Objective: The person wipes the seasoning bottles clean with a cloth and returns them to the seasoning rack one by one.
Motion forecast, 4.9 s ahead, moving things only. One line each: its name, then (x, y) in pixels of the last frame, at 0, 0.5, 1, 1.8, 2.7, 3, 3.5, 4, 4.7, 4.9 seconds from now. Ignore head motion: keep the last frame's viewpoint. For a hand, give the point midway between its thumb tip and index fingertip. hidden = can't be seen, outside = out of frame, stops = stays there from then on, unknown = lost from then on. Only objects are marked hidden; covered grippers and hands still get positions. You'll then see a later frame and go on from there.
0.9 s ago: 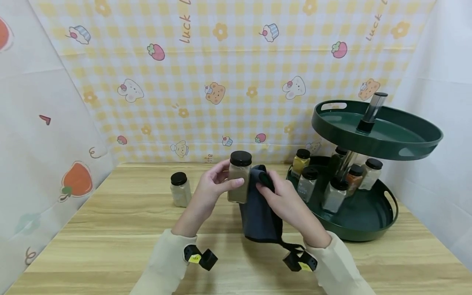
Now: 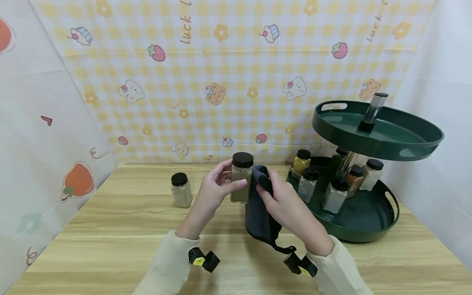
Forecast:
black-lidded jar of brown seasoning: (241, 178) (239, 173) (239, 173) (240, 174) (239, 176) (240, 185) (233, 172) stops
dark gray cloth: (262, 207) (261, 203) (265, 195) (260, 205) (263, 200) (268, 202) (266, 186) (272, 178) (265, 176) (263, 181)
left hand: (238, 170) (234, 166) (241, 170) (234, 170) (243, 176) (243, 185) (227, 165) (233, 171) stops
right hand: (256, 183) (260, 178) (267, 171) (257, 178) (262, 175) (260, 177) (270, 168) (276, 164) (264, 167) (262, 169)

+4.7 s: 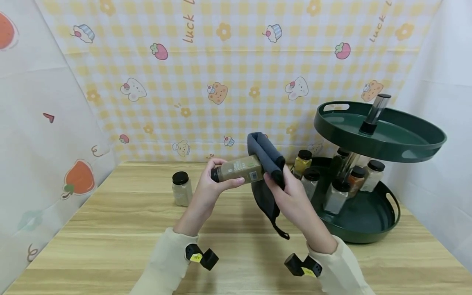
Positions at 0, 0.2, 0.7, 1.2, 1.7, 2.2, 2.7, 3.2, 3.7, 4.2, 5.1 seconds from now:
dark gray cloth: (266, 175) (265, 181) (273, 178) (264, 194) (271, 190) (267, 191) (271, 181) (268, 195) (273, 188) (270, 199) (267, 196)
right hand: (266, 167) (264, 169) (273, 165) (264, 178) (269, 175) (267, 171) (270, 167) (269, 176) (274, 168) (270, 179) (270, 176)

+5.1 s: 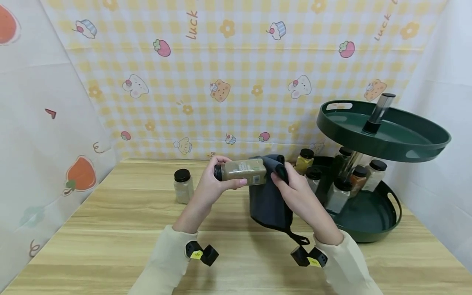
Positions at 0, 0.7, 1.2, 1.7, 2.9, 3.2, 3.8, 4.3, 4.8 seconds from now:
dark gray cloth: (269, 194) (275, 184) (270, 194) (273, 190) (275, 187) (270, 195) (280, 193) (272, 198) (277, 186)

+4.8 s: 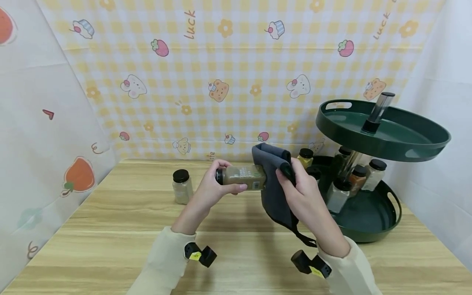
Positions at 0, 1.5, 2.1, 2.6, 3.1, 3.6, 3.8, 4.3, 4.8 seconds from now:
black-lidded jar of brown seasoning: (241, 177) (233, 174) (223, 176) (222, 176) (222, 177) (225, 179) (226, 179) (234, 182) (252, 191)
dark gray cloth: (276, 186) (274, 193) (275, 191) (253, 200) (253, 227) (258, 227) stops
left hand: (237, 177) (228, 173) (224, 169) (224, 171) (225, 171) (228, 172) (230, 173) (238, 178) (257, 187)
right hand: (275, 168) (280, 169) (276, 170) (250, 198) (234, 241) (263, 209) (289, 206) (322, 223) (325, 224)

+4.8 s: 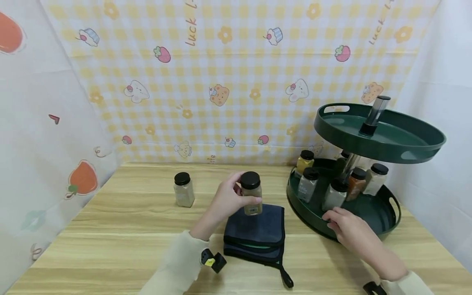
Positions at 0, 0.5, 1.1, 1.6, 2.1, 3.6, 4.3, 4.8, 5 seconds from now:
black-lidded jar of brown seasoning: (251, 193) (291, 190) (321, 189) (331, 194) (328, 198) (321, 201) stops
left hand: (257, 189) (295, 186) (325, 186) (334, 191) (330, 194) (314, 196) (212, 173) (181, 177) (183, 187)
right hand: (325, 226) (311, 216) (336, 230) (330, 227) (336, 232) (344, 235) (344, 235) (321, 222) (287, 215)

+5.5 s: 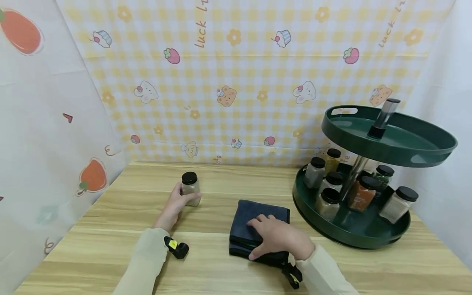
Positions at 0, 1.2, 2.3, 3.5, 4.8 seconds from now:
dark gray cloth: (257, 230) (254, 222) (272, 191) (267, 197) (276, 196)
black-lidded jar of pale seasoning: (191, 189) (191, 189) (227, 184) (243, 190) (242, 180)
left hand: (190, 189) (191, 189) (230, 188) (242, 195) (241, 179)
right hand: (245, 241) (255, 230) (276, 182) (263, 190) (269, 186)

